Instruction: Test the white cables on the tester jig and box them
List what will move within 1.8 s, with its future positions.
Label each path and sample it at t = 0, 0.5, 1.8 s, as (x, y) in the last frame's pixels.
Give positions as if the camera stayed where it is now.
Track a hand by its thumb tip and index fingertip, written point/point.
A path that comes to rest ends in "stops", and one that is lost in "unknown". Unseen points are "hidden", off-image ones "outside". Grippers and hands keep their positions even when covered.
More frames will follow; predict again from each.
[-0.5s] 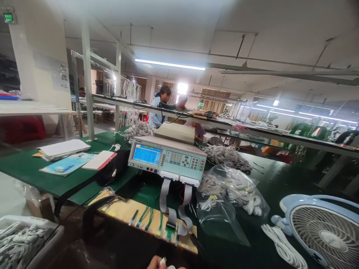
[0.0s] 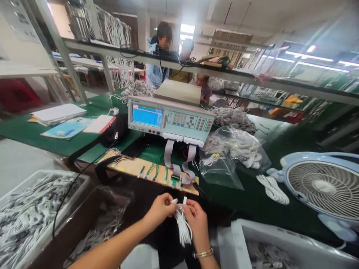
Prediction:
coiled white cable: (183, 224) (179, 216) (172, 211)
left hand: (179, 205)/(173, 205) (172, 195)/(170, 199) (172, 185)/(176, 194)
right hand: (184, 205)/(184, 203) (180, 196)/(178, 195) (180, 193)/(178, 199)

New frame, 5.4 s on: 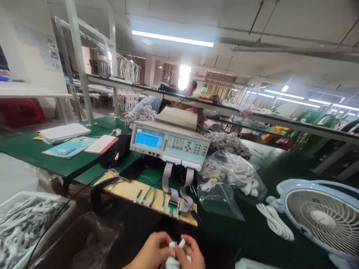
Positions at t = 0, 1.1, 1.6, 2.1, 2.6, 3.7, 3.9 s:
coiled white cable: (173, 259) (170, 240) (172, 239) (169, 232) (170, 233) (167, 237) (168, 238)
coiled white cable: hidden (176, 261) outside (177, 241) (179, 256) (174, 260) (179, 253)
left hand: (177, 249)/(172, 247) (167, 217)/(164, 223) (169, 217)/(169, 224) (169, 206)/(174, 216) (170, 212)/(173, 222) (168, 214)/(169, 223) (170, 210)/(170, 223)
right hand: (176, 243)/(177, 241) (175, 217)/(172, 221) (177, 225)/(174, 227) (174, 216)/(170, 219) (173, 219)/(171, 220) (175, 218)/(171, 218) (176, 218)/(173, 218)

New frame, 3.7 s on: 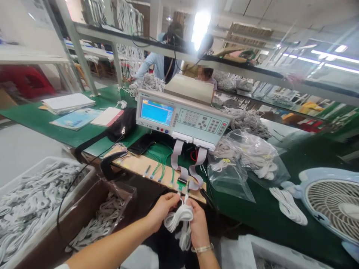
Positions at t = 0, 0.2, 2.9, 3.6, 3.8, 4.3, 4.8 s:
coiled white cable: (185, 238) (190, 232) (177, 227) (186, 219) (186, 219) (184, 219) (184, 218)
left hand: (180, 196)/(180, 203) (182, 193)/(181, 204) (184, 219)/(181, 216) (180, 201)/(177, 205) (180, 201)/(176, 203) (182, 198)/(178, 203) (179, 190)/(184, 198)

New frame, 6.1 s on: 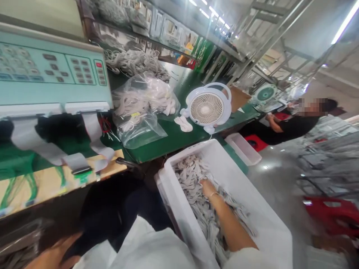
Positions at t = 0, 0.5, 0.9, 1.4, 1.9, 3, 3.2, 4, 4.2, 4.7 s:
coiled white cable: hidden hidden (187, 180) (98, 217) (94, 220) (100, 204) (103, 203) (99, 195) (99, 193) (78, 232)
coiled white cable: hidden hidden (204, 170) (134, 205) (120, 219) (122, 207) (124, 206) (115, 186) (113, 185) (99, 196)
right hand: (196, 182)/(197, 181) (197, 200)/(192, 191) (201, 173)/(194, 163) (116, 183)/(113, 181) (102, 196)/(102, 191) (99, 189)/(102, 183) (100, 188)/(103, 183) (100, 174)/(99, 178) (96, 176)/(98, 177) (80, 214)/(92, 214)

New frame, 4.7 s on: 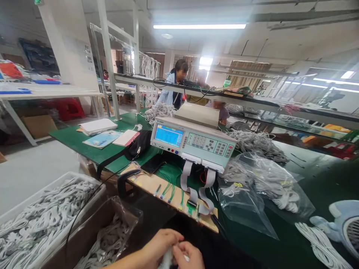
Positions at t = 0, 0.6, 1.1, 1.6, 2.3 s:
coiled white cable: (189, 243) (174, 241) (183, 259) (196, 263) (185, 251)
left hand: (177, 236)/(181, 237) (179, 232)/(181, 241) (189, 242)/(187, 231) (193, 242)/(190, 235) (189, 222)/(186, 228)
right hand: (175, 244)/(177, 254) (180, 242)/(177, 242) (193, 247)/(193, 236) (197, 231)/(194, 229) (199, 234)/(195, 232)

